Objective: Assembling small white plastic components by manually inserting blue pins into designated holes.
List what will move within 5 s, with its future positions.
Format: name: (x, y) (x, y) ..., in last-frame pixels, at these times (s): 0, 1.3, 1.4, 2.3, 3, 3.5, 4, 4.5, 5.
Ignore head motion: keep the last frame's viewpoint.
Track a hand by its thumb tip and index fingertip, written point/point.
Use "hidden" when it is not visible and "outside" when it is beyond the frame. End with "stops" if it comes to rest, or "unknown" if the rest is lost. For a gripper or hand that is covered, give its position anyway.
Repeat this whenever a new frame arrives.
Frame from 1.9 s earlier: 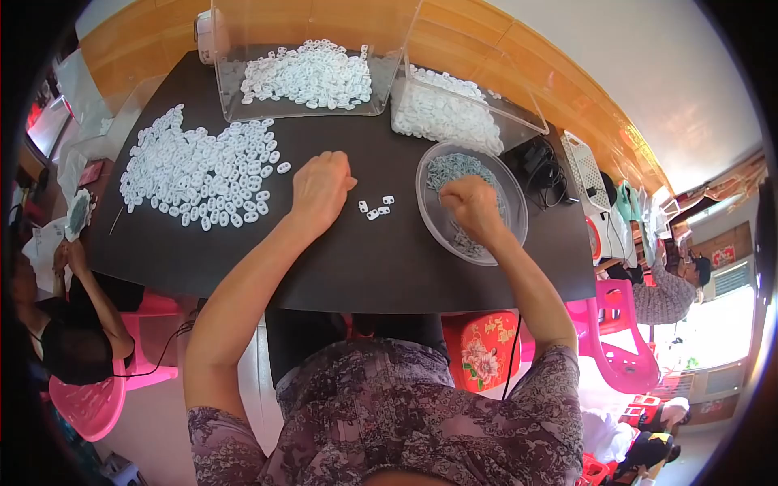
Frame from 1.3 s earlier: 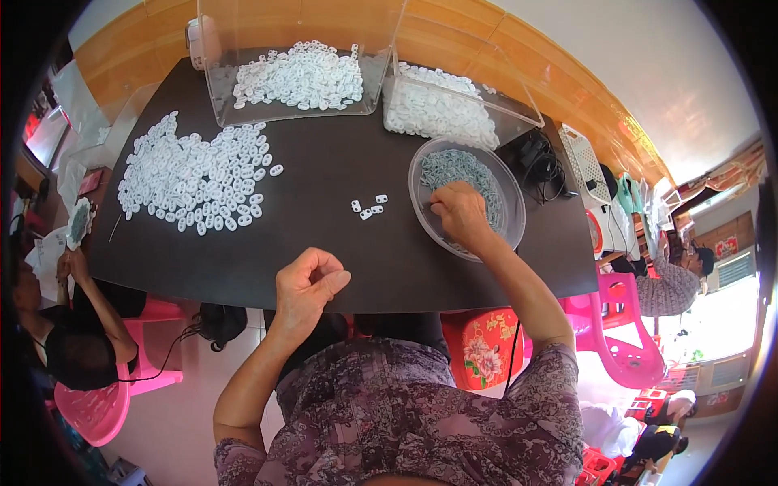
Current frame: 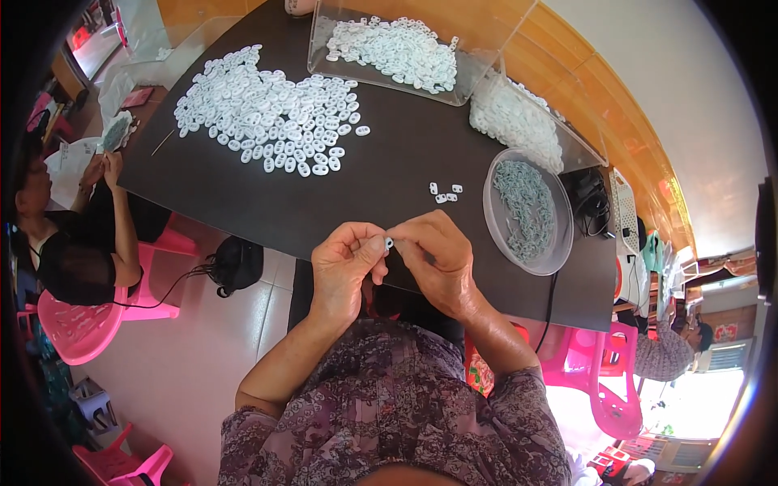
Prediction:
small white rectangular two-hole piece: (389, 243) (387, 248) (381, 246) (375, 247) (374, 245) (371, 242) (368, 239) (369, 240) (370, 245)
thin blue pin: (393, 238) (390, 244) (389, 244) (383, 248) (381, 244) (378, 238) (378, 239) stops
right hand: (402, 242)/(400, 235) (399, 247)/(398, 238) (399, 247)/(396, 236) (391, 253)/(391, 236) (386, 247)/(386, 235) (384, 243)/(384, 231) (385, 243)/(384, 233) (382, 244)/(383, 233) (381, 248)/(382, 238)

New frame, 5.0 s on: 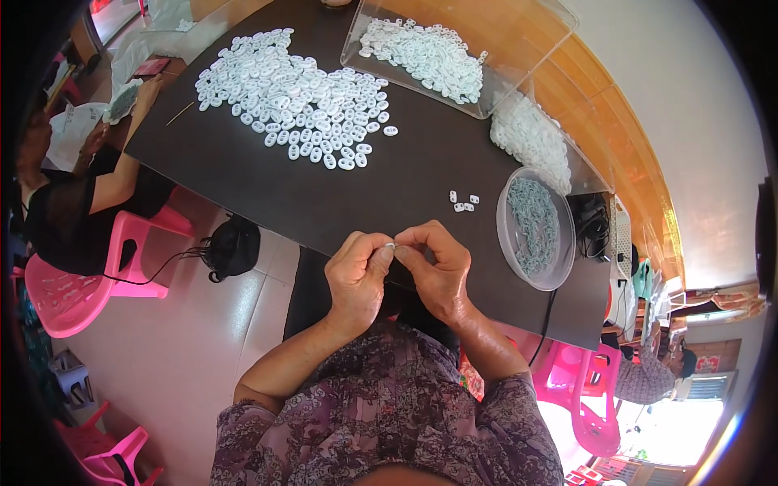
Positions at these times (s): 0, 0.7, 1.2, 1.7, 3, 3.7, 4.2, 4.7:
small white rectangular two-hole piece: (389, 245) (387, 241) (383, 234) (380, 233) (377, 233) (379, 239) (379, 241) (391, 244)
left hand: (392, 247)/(392, 244) (389, 242)/(389, 241) (385, 237)/(385, 230) (377, 236)/(380, 227) (376, 234)/(380, 228) (376, 239)/(381, 235) (376, 242)/(378, 238) (389, 246)/(391, 238)
right hand: (399, 249)/(402, 239) (397, 244)/(401, 241) (398, 240)/(397, 233) (404, 238)/(404, 233) (399, 248)/(401, 237) (405, 244)/(410, 234) (430, 232)/(427, 225) (411, 254)/(415, 240)

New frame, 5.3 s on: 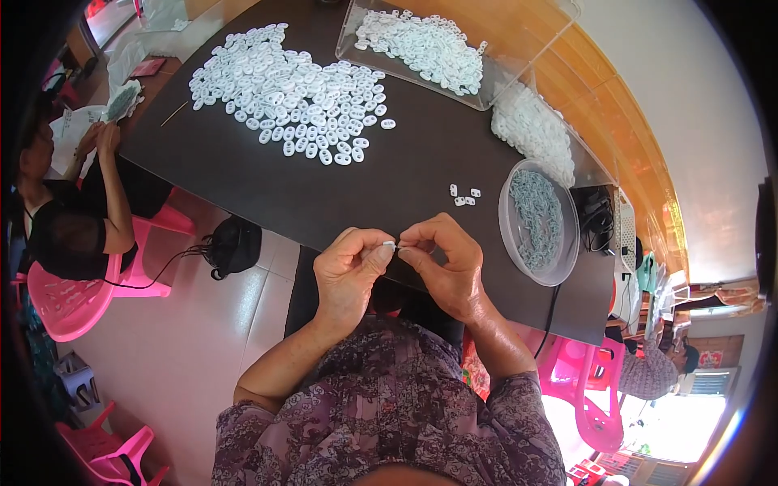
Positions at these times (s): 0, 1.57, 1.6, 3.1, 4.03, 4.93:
small white rectangular two-hole piece: (389, 244) (383, 240) (383, 240) (391, 223) hidden (414, 211)
thin blue pin: (397, 247) (388, 240) (388, 240) (458, 203) stops
left hand: (391, 249)/(392, 242) (384, 244)/(384, 240) (383, 244)/(383, 240) (389, 224)/(391, 222) (436, 252)/(437, 248) (415, 213)/(417, 211)
right hand: (406, 251)/(410, 238) (397, 245)/(400, 232) (397, 245)/(400, 233) (529, 229)/(531, 224) (528, 232)/(529, 229) (477, 235)/(479, 225)

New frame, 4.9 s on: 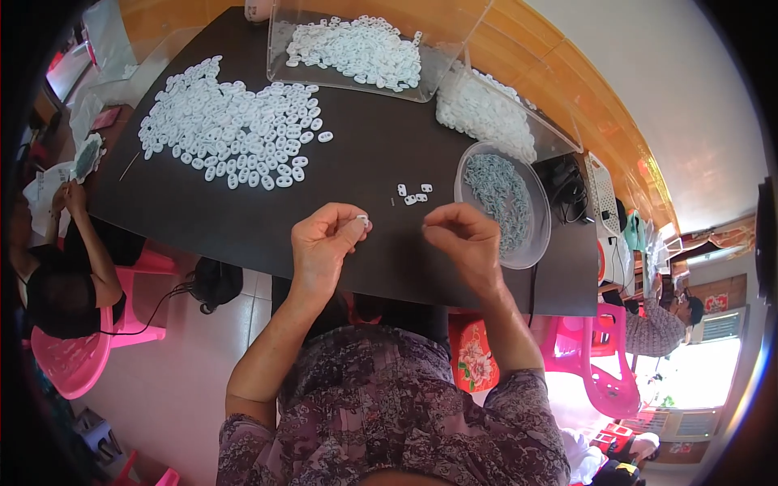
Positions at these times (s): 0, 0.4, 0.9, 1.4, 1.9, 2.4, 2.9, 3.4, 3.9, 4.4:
small white rectangular two-hole piece: (362, 219) (355, 238) (350, 245) (353, 248) (348, 248) (336, 240) (335, 238) (309, 230) (302, 227) (301, 227)
thin blue pin: (424, 226) (373, 242) (359, 247) (358, 250) (354, 247) (343, 241) (339, 239) (318, 229) (310, 224) (309, 224)
white oval two-hole cover: hidden hidden hidden hidden hidden hidden hidden (292, 164) (294, 172) (308, 194)
left hand: (363, 221)/(365, 218) (353, 240)/(356, 234) (350, 250)/(353, 241) (350, 252)/(349, 246) (348, 251)/(345, 248) (336, 245)/(337, 240) (336, 244)/(336, 239) (309, 234)/(313, 227) (298, 229)/(302, 220) (298, 230)/(302, 222)
right hand: (433, 231)/(433, 220) (379, 247)/(380, 230) (367, 253)/(366, 237) (365, 254)/(365, 241) (360, 251)/(361, 239) (349, 242)/(348, 228) (344, 243)/(347, 238) (329, 227)/(329, 217) (309, 174)/(313, 167) (327, 188)/(325, 178)

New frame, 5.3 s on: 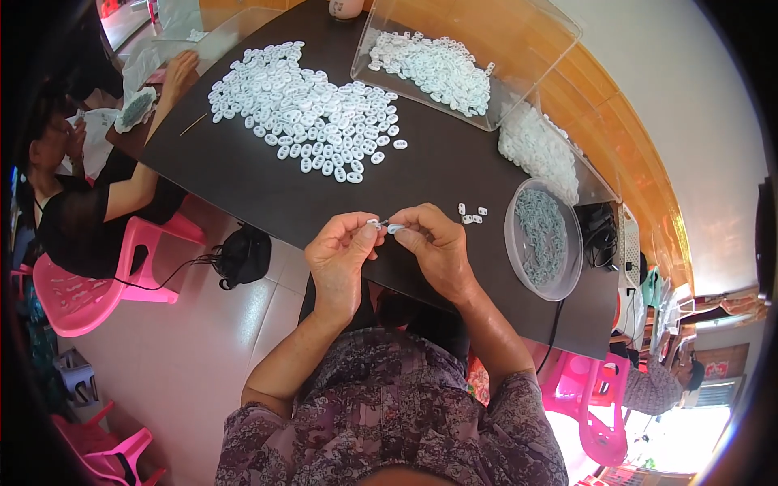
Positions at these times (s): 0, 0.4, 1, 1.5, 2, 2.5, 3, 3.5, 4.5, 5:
small white rectangular two-hole piece: (373, 224) (376, 227) (384, 235) (394, 245) (392, 244) (391, 243) (392, 245) (393, 244) (390, 253) (388, 256)
thin blue pin: (384, 222) (387, 226) (394, 235) (402, 245) (398, 245) (397, 243) hidden hidden hidden hidden
white oval two-hole cover: (395, 228) (394, 234) (411, 237) (413, 235) (405, 235) (401, 238) (398, 242) (396, 241) (395, 249) (392, 253)
left hand: (370, 225)/(374, 219) (374, 230)/(377, 223) (381, 237)/(385, 228) (394, 249)/(397, 237) (392, 248)/(395, 237) (393, 247)/(393, 232) (393, 248)/(392, 226) (384, 240)/(388, 223) (380, 249)/(387, 235) (378, 255)/(383, 238)
right hand: (400, 231)/(397, 222) (403, 237)/(401, 227) (415, 243)/(413, 231) (419, 235)/(414, 226) (413, 236)/(408, 227) (410, 240)/(405, 231) (408, 245)/(401, 232) (396, 259)/(397, 231) (392, 262)/(401, 236) (386, 265)/(398, 239)

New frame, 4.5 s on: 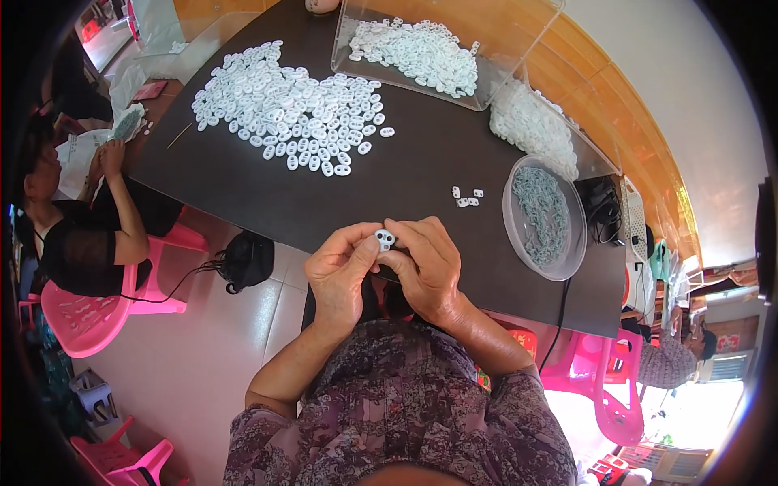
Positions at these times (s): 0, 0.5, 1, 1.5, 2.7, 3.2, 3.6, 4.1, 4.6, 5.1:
small white rectangular two-hole piece: (456, 192) (456, 192) (456, 192) (456, 192) (456, 192) (441, 198) (429, 203) (400, 215) (394, 227) (394, 238)
left hand: (372, 240)/(379, 225) (369, 247)/(374, 229) (363, 248)/(367, 236) (368, 257)/(374, 246) (439, 188)/(449, 183) (441, 194)/(447, 190) (424, 207)/(429, 197) (401, 219)/(398, 213) (396, 231)/(394, 221) (395, 238)/(395, 237)
right hand: (387, 253)/(392, 226) (380, 256)/(389, 229) (371, 261)/(381, 234) (378, 258)/(384, 238) (577, 111)/(579, 103) (481, 202)/(482, 196) (457, 208)/(459, 204) (454, 207)/(456, 209) (422, 231)/(420, 222) (411, 242)/(412, 229)

